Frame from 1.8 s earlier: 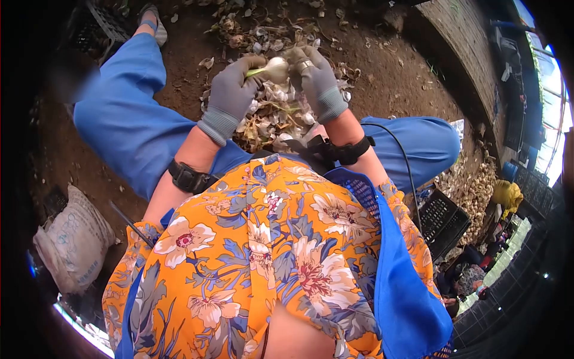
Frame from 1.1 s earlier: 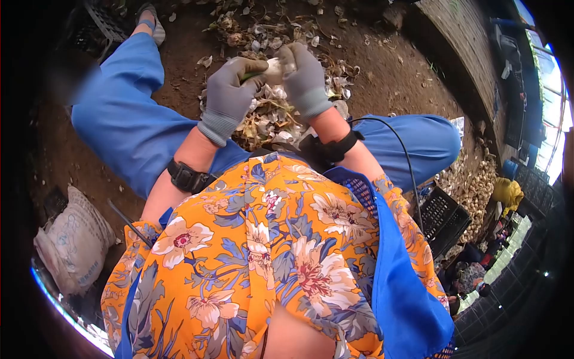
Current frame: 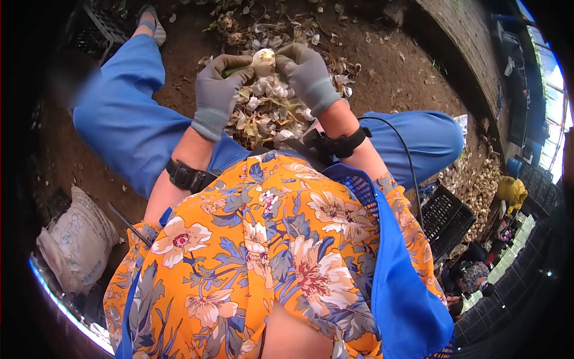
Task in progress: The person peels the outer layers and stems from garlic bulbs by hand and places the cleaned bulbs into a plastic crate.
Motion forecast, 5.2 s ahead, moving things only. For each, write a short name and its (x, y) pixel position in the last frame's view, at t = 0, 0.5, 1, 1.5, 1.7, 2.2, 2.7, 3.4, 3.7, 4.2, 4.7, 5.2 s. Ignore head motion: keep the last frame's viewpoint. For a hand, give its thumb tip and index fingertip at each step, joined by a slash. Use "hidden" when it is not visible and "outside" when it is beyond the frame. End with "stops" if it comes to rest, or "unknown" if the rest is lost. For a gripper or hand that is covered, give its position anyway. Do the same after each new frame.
white garlic bulb with green stem: (264, 61) (263, 61) (266, 60) (260, 58) (264, 59) (277, 58) hidden hidden hidden hidden hidden hidden
garlic bulb with green stem: hidden hidden hidden hidden hidden hidden hidden (241, 42) (250, 60) (263, 63) (262, 63) (254, 73)
left hand: (249, 70)/(248, 59) (249, 71)/(247, 60) (251, 69)/(249, 59) (245, 70)/(243, 59) (249, 71)/(248, 57) (251, 63)/(244, 36) (242, 51)/(243, 41) (257, 57)/(231, 32) (266, 74)/(245, 44) (243, 55)/(268, 62) (262, 68)/(266, 49) (242, 62)/(244, 60)
right hand: (275, 59)/(274, 58) (275, 61)/(277, 58) (280, 55)/(282, 53) (286, 48)/(288, 44) (290, 51)/(290, 47) (307, 35)/(273, 42) outside (253, 20)/(247, 29) (271, 48)/(264, 47) (280, 54)/(273, 49) (293, 52)/(287, 44) (303, 44)/(295, 35)

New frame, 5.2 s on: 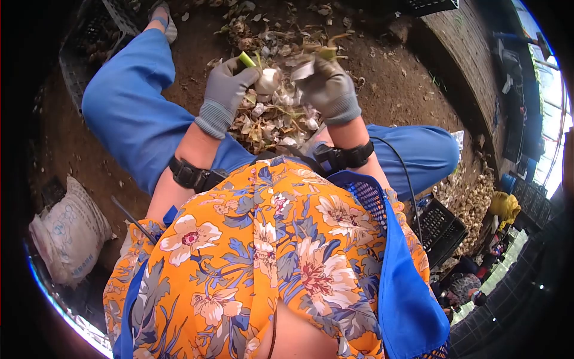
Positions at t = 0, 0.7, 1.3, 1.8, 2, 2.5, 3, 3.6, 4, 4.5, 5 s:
garlic bulb with green stem: (267, 80) (271, 68) (271, 72) (275, 70) (272, 63) (329, 36) hidden hidden hidden hidden hidden
garlic bulb with long stem: hidden hidden hidden hidden hidden hidden hidden (256, 65) (268, 74) (269, 72) (280, 75)
left hand: (257, 68)/(258, 66) (258, 69)/(260, 59) (259, 71)/(259, 61) (261, 75)/(264, 65) (252, 70)/(256, 59) (263, 74)/(263, 49) (260, 51)/(262, 46) (274, 70)/(262, 48) (281, 89)/(266, 56) (256, 54)/(289, 64) (272, 72)/(280, 65)
right hand: (316, 56)/(309, 47) (332, 67)/(333, 64) (282, 68)/(282, 65) (316, 59)/(319, 58) (305, 57)/(310, 44) (353, 26)/(336, 24) outside (293, 50)/(287, 47) (286, 65)/(282, 62) (291, 71)/(292, 60) (302, 74)/(295, 63)

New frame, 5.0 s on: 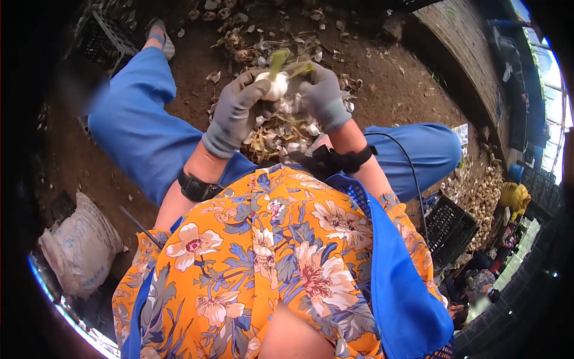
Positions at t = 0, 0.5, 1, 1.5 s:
garlic bulb with long stem: (273, 85) (273, 86) (261, 84) (264, 82)
left hand: (263, 83)/(272, 75) (266, 90)/(271, 71) (260, 93)/(262, 72) (262, 93)/(266, 87)
right hand: (295, 82)/(287, 72) (318, 70)/(318, 60) (276, 90)/(275, 79) (277, 90)/(277, 83)

